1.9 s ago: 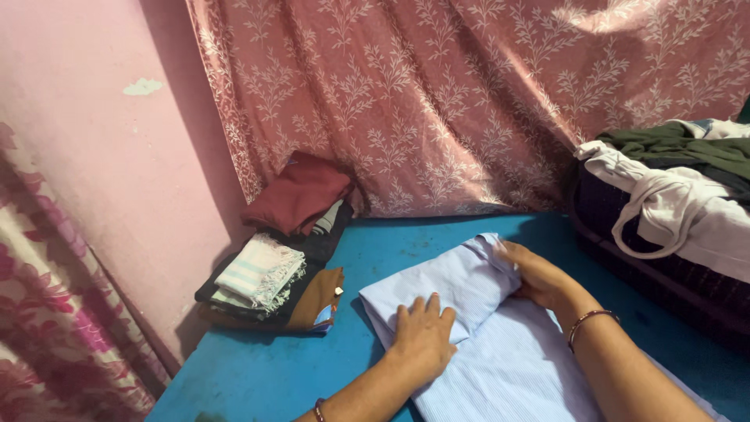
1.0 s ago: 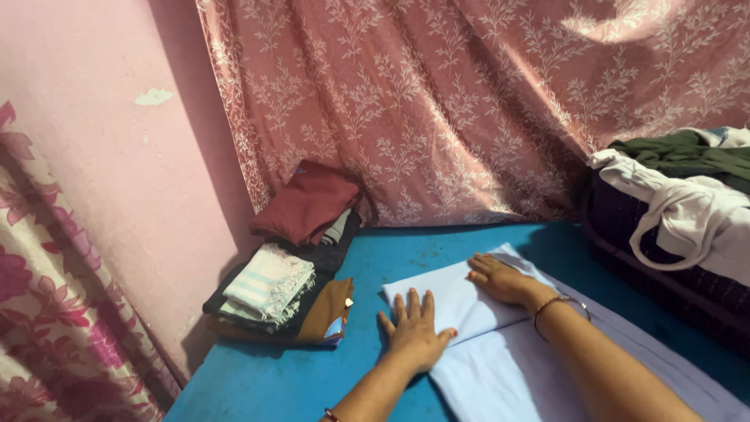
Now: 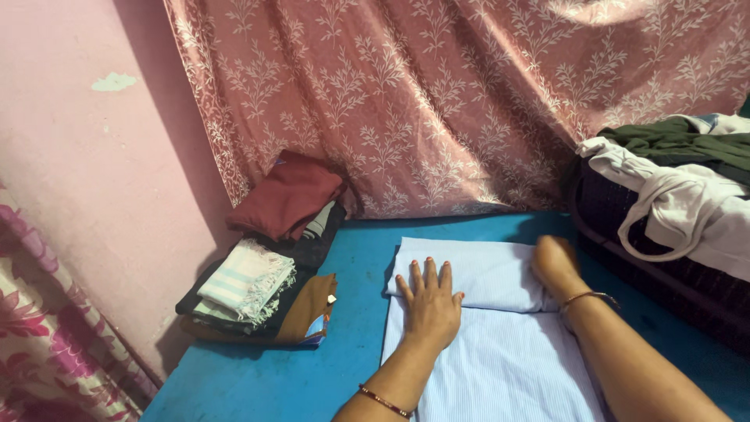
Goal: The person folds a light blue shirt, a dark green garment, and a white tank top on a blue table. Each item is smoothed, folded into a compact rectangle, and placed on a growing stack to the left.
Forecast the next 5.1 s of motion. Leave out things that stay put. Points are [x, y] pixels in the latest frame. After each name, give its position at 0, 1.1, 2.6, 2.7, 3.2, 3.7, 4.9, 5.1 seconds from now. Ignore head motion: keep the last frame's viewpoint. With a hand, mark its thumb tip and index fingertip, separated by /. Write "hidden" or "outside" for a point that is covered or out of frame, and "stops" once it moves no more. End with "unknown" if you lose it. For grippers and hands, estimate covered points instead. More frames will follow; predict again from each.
light blue shirt: [490, 334] [486, 315] [487, 325] [490, 319] [491, 325] [484, 293] [467, 286] [471, 291]
left hand: [463, 296]/[446, 261] [481, 323]/[462, 275] [431, 381]/[418, 326] outside/[430, 351] [418, 392]/[421, 376] [399, 306]/[395, 297] [418, 325]/[407, 296] [439, 327]/[430, 292]
right hand: [543, 248]/[541, 248] [470, 255]/[482, 231] [556, 315]/[569, 286] [555, 313]/[566, 283] outside/[501, 362] [562, 313]/[557, 299] [524, 312]/[520, 285] [519, 320]/[514, 291]

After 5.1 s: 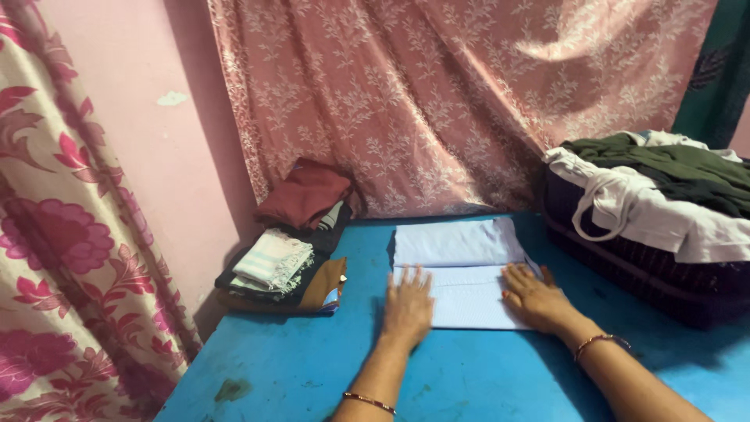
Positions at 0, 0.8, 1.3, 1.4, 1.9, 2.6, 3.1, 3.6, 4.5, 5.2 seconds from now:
light blue shirt: [464, 274] [471, 290] [480, 278] [482, 285] [487, 300] [477, 293] [479, 292] [482, 293] [480, 298] [451, 268]
left hand: [437, 302]/[429, 275] [410, 244]/[393, 239] [414, 252]/[413, 240] [408, 271]/[414, 256] [417, 288]/[392, 280] [411, 270]/[402, 278] [407, 279]/[396, 283] [447, 287]/[446, 263] [406, 261]/[397, 260] [423, 250]/[409, 240]
right hand: [504, 299]/[500, 277] [504, 235]/[524, 238] [521, 244]/[520, 231] [534, 253]/[528, 252] [566, 269]/[561, 276] [540, 288]/[549, 293] [555, 276]/[560, 281] [442, 282]/[444, 267] [535, 255]/[532, 257] [459, 250]/[463, 237]

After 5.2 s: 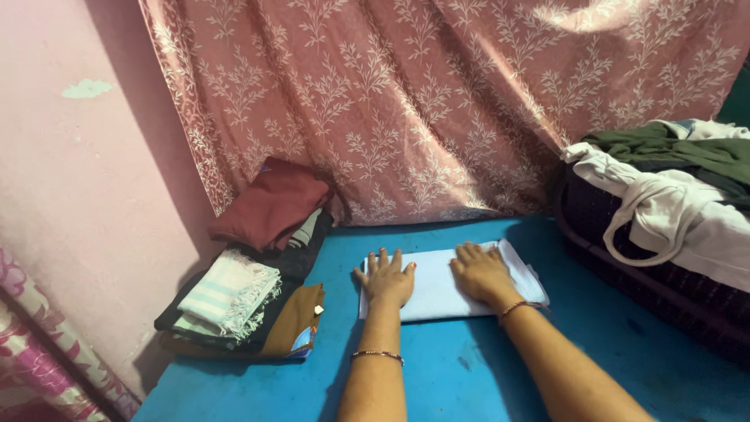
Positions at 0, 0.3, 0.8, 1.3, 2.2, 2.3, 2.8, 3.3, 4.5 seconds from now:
left hand: [413, 266]/[396, 252] [391, 270]/[357, 275] [385, 273]/[380, 268] [349, 265]/[359, 248] [401, 275]/[362, 261] [386, 281]/[358, 283] [382, 287]/[368, 291] [381, 285]/[367, 288] [432, 276]/[404, 256]
right hand: [454, 263]/[458, 247] [511, 256]/[516, 247] [508, 263]/[502, 261] [549, 259]/[533, 231] [522, 259]/[543, 252] [541, 271]/[561, 279] [541, 284]/[542, 284] [523, 294]/[536, 283] [458, 265]/[462, 249]

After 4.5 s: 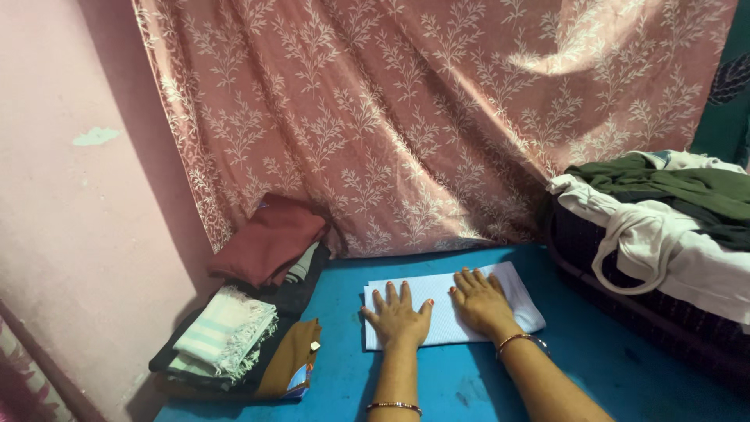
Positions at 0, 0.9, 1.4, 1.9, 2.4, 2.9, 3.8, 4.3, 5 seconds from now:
light blue shirt: [445, 307] [430, 316] [377, 271] [261, 215] [269, 233] [261, 237] stops
dark green garment: [668, 191] [668, 191] [668, 191] [668, 191] [668, 191] [668, 191] outside [384, 347] [434, 293]
left hand: [430, 302]/[401, 283] [383, 308]/[374, 306] [341, 250]/[351, 246] [224, 228]/[226, 228] [233, 268]/[192, 291] [424, 327]/[396, 299] [424, 320]/[399, 299] [390, 291]/[371, 279] [359, 289]/[358, 287]
right hand: [455, 291]/[458, 274] [475, 298]/[509, 259] [494, 279]/[510, 259] [494, 282]/[500, 262] [503, 280]/[510, 265] [489, 283]/[496, 264] [680, 148]/[691, 152] [452, 253]/[443, 248] [513, 255]/[517, 240]

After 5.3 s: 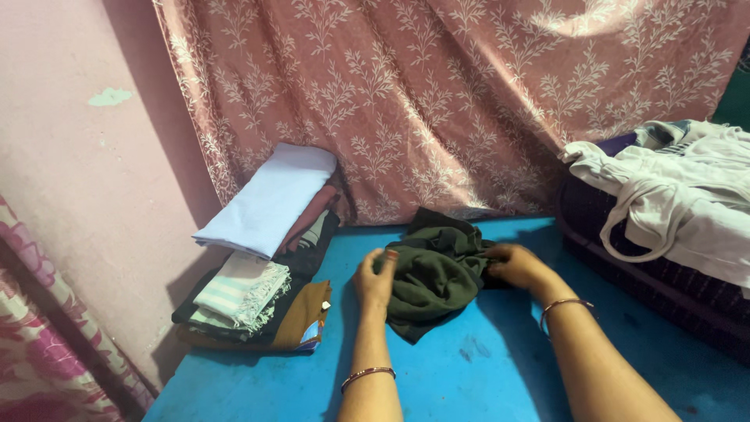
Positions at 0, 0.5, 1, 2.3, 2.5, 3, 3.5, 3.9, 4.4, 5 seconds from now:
dark green garment: [436, 272] [475, 217] [456, 312] [462, 291] [451, 281] [467, 242] [460, 310] [452, 303] [462, 224] [456, 224]
left hand: [393, 255]/[376, 250] [370, 207]/[364, 191] [374, 230]/[358, 191] [362, 324]/[371, 307] [322, 298]/[331, 282] [302, 137]/[295, 122] [370, 284]/[350, 281] [368, 262]/[360, 263] [324, 184]/[319, 139] [303, 170]/[299, 127]
right hand: [489, 271]/[485, 254] [596, 156]/[579, 133] [582, 160]/[607, 146] [565, 308]/[547, 299] [640, 260]/[625, 256] [603, 62]/[600, 52] [534, 264]/[544, 260] [524, 239]/[533, 249] [622, 138]/[613, 96] [665, 138]/[657, 85]

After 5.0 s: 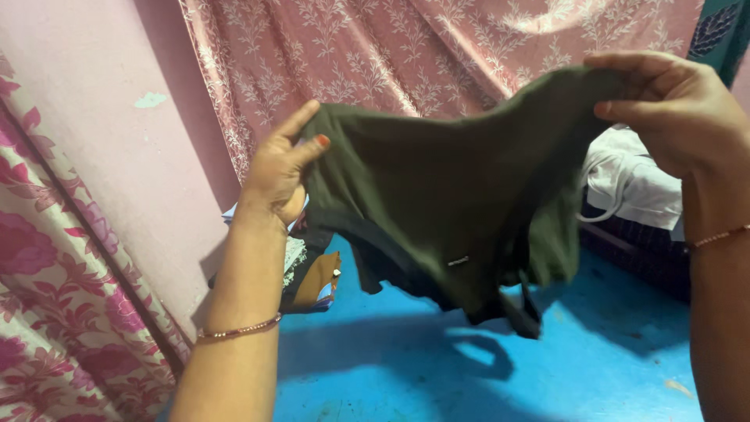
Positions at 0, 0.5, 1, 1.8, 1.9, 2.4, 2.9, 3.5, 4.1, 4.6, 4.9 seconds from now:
dark green garment: [451, 193] [469, 172] [466, 280] [469, 298] [468, 305] [448, 268] [450, 256] [471, 270] [462, 277] [449, 259] [479, 256]
left hand: [327, 149]/[323, 116] [281, 133]/[281, 117] [365, 198]/[354, 184] [432, 297]/[396, 279] [443, 319]/[402, 322] [454, 358]/[457, 327] [422, 313]/[428, 307] [373, 240]/[380, 231] [373, 253]/[363, 243] [382, 238]/[375, 220] [426, 258]/[423, 240]
right hand: [610, 115]/[602, 74] [704, 81]/[700, 63] [525, 171]/[525, 165] [478, 285]/[485, 251] [476, 284]/[470, 243] [483, 272]/[467, 251] [539, 266]/[509, 259] [519, 223]/[507, 209] [517, 228]/[518, 218] [506, 212]/[511, 188] [427, 257]/[423, 237]

